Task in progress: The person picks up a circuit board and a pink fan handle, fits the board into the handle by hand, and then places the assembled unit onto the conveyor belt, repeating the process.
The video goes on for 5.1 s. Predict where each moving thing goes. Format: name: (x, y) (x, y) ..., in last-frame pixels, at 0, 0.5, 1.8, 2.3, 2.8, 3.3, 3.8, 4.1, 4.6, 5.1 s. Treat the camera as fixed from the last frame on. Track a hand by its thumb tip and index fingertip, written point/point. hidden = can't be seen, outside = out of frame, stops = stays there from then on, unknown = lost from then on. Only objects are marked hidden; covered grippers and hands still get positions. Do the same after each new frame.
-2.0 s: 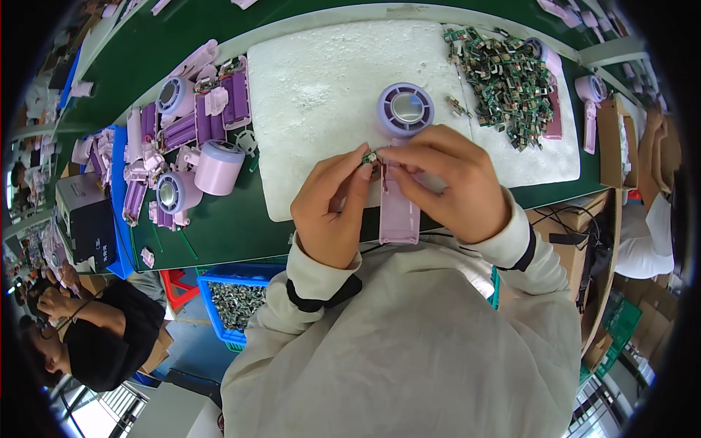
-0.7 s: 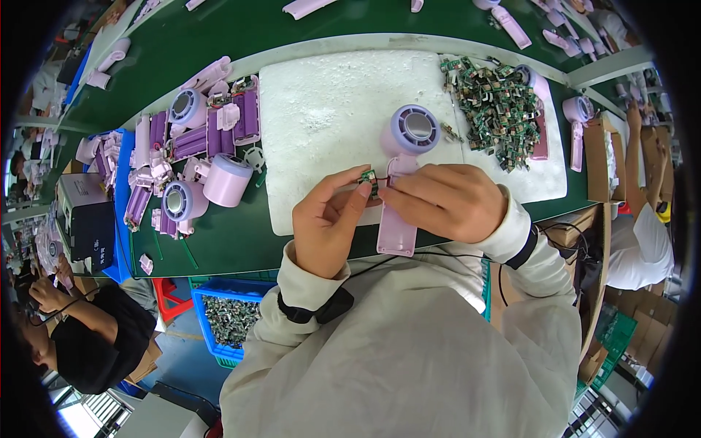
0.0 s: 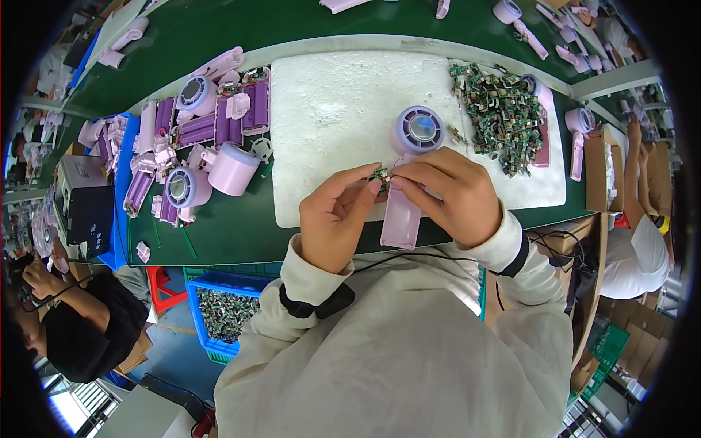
pink handheld fan: (409, 175) (412, 178) (427, 88) outside stops
pink handheld fan: (442, 8) (442, 8) (442, 8) (442, 8) outside (437, 145) (407, 172) (407, 168) (412, 172) (408, 174)
small green circuit board: (381, 175) (385, 179) (394, 75) (394, 15) outside stops
small green circuit board: (456, 135) (456, 135) (456, 135) (452, 157) (372, 175) (380, 182) (375, 206) (382, 211) (385, 215) (363, 179)
left hand: (374, 189)/(378, 166) (377, 194)/(382, 170) (370, 160)/(365, 130) (441, 171)/(445, 148) (358, 189)/(362, 171) (372, 202)/(375, 184) (369, 213)/(369, 188) (379, 221)/(382, 200) (379, 225)/(385, 204) (364, 193)/(361, 169)
right hand: (407, 184)/(404, 173) (411, 186)/(406, 174) (418, 74)/(407, 73) outside (516, 19)/(511, 24) (464, 198)/(451, 194) (413, 201)/(412, 180) (408, 191)/(396, 174) (401, 196)/(397, 186) (393, 189)/(393, 181)

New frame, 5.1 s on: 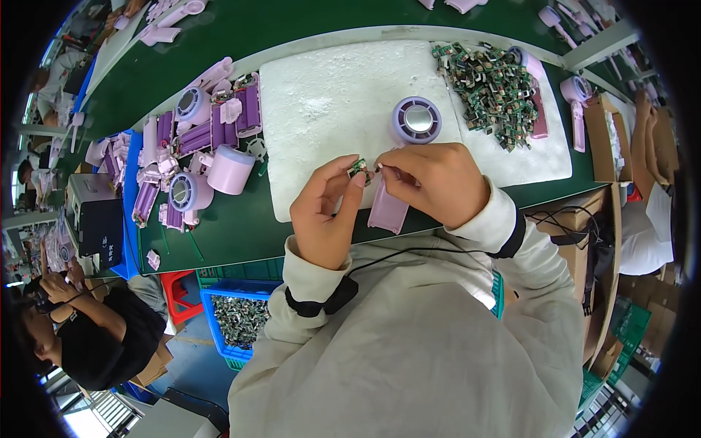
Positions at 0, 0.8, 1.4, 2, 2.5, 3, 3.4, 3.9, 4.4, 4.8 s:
pink handheld fan: (403, 159) (413, 164) (417, 170) (417, 169) (421, 167) (420, 165) (416, 159) (472, 19) outside outside
small green circuit board: (357, 168) (382, 171) (396, 184) (390, 179) (406, 186) (404, 179) (405, 176) outside outside outside
left hand: (361, 181)/(355, 158) (373, 188)/(374, 163) (379, 199)/(391, 178) (374, 194)/(381, 168) (386, 199)/(394, 177) (387, 200)/(394, 173) (382, 201)/(388, 174) (406, 145)/(399, 111) (462, 135)/(459, 104) (474, 127)/(464, 104)
right hand: (389, 175)/(388, 166) (400, 178)/(400, 170) (407, 191)/(407, 178) (415, 197)/(407, 188) (421, 192)/(420, 182) (416, 188)/(418, 178) (411, 191)/(415, 182) (468, 21)/(455, 21) outside outside

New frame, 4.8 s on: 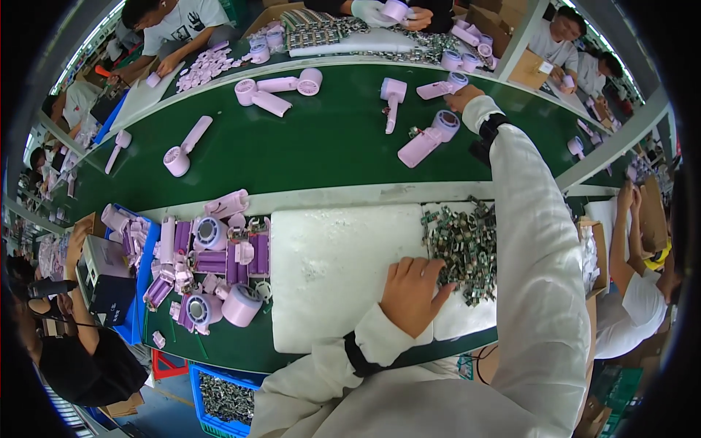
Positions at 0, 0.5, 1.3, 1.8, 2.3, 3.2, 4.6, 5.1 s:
pink handheld fan: (444, 87) (461, 81) (385, 321) (378, 321) (377, 326) (385, 335) (389, 332) (385, 326)
small green circuit board: hidden (439, 277) (358, 330) (383, 361) (358, 330) (367, 322) (373, 331) (366, 320)
left hand: (448, 285)/(442, 265) (440, 285)/(437, 270) (349, 342)/(352, 326) (367, 370)/(381, 361) (356, 350)/(360, 331) (359, 340)/(364, 322) (366, 345)/(371, 331) (359, 336)/(363, 319)
right hand: (445, 99)/(453, 104) (463, 90)/(466, 96) (393, 349)/(403, 342) (390, 335)/(373, 329) (378, 328)/(375, 320) (381, 336)/(380, 330) (383, 340)/(388, 334) (393, 346)/(382, 340)

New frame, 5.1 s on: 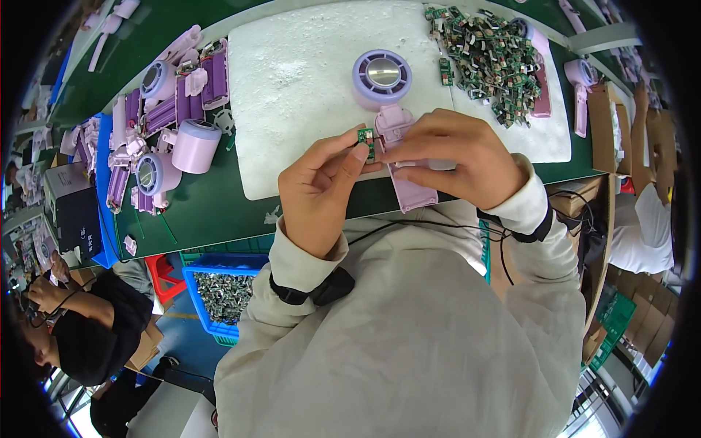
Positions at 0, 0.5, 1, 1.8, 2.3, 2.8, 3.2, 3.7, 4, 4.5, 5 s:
pink handheld fan: (394, 126) (395, 127) (393, 124) (396, 126) (396, 125) (434, 81) outside outside stops
pink handheld fan: hidden hidden hidden hidden hidden outside outside outside outside outside (434, 33)
small green circuit board: (366, 142) (367, 145) (365, 146) (377, 146) (381, 142) (405, 71) outside outside stops
small green circuit board: (446, 72) (446, 72) (446, 72) (446, 72) (446, 72) hidden hidden hidden hidden (339, 137) (334, 121)
left hand: (359, 156)/(361, 131) (359, 157)/(364, 134) (359, 155)/(361, 129) (370, 163)/(371, 137) (371, 162)/(375, 135) (360, 124)/(351, 86) (459, 116)/(462, 92) (437, 111)/(446, 89) (360, 157)/(368, 132) (338, 151)/(339, 134) (323, 133)/(325, 112)
right hand: (409, 166)/(393, 153) (397, 139)/(379, 117) (398, 159)/(379, 136) (399, 151)/(400, 105) (396, 153)/(409, 135) (421, 84)/(421, 45) outside outside outside outside (501, 47)/(492, 60)

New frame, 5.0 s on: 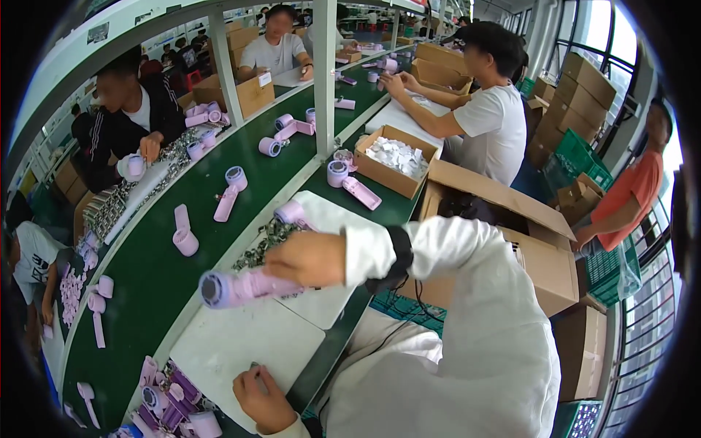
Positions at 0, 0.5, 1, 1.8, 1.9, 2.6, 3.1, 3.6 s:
pink handheld fan: (246, 287) (285, 333) (279, 332) (285, 346) (289, 346) (296, 347) (285, 356) (296, 354)
small green circuit board: (255, 367) (278, 392) (305, 387) (263, 383) (267, 380) (287, 372) (275, 378) (287, 376)
left hand: (259, 374)/(250, 364) (282, 392)/(270, 383) (319, 379)/(309, 364) (276, 380)/(258, 365) (280, 378)/(261, 363) (295, 376)/(283, 361) (286, 382)/(274, 370) (294, 382)/(282, 369)
right hand: (266, 272)/(276, 271) (299, 344)/(300, 339) (298, 351)/(283, 353) (281, 358)/(277, 355) (291, 361)/(288, 359) (300, 359)/(296, 357) (291, 365)/(285, 364) (303, 363)/(295, 363)

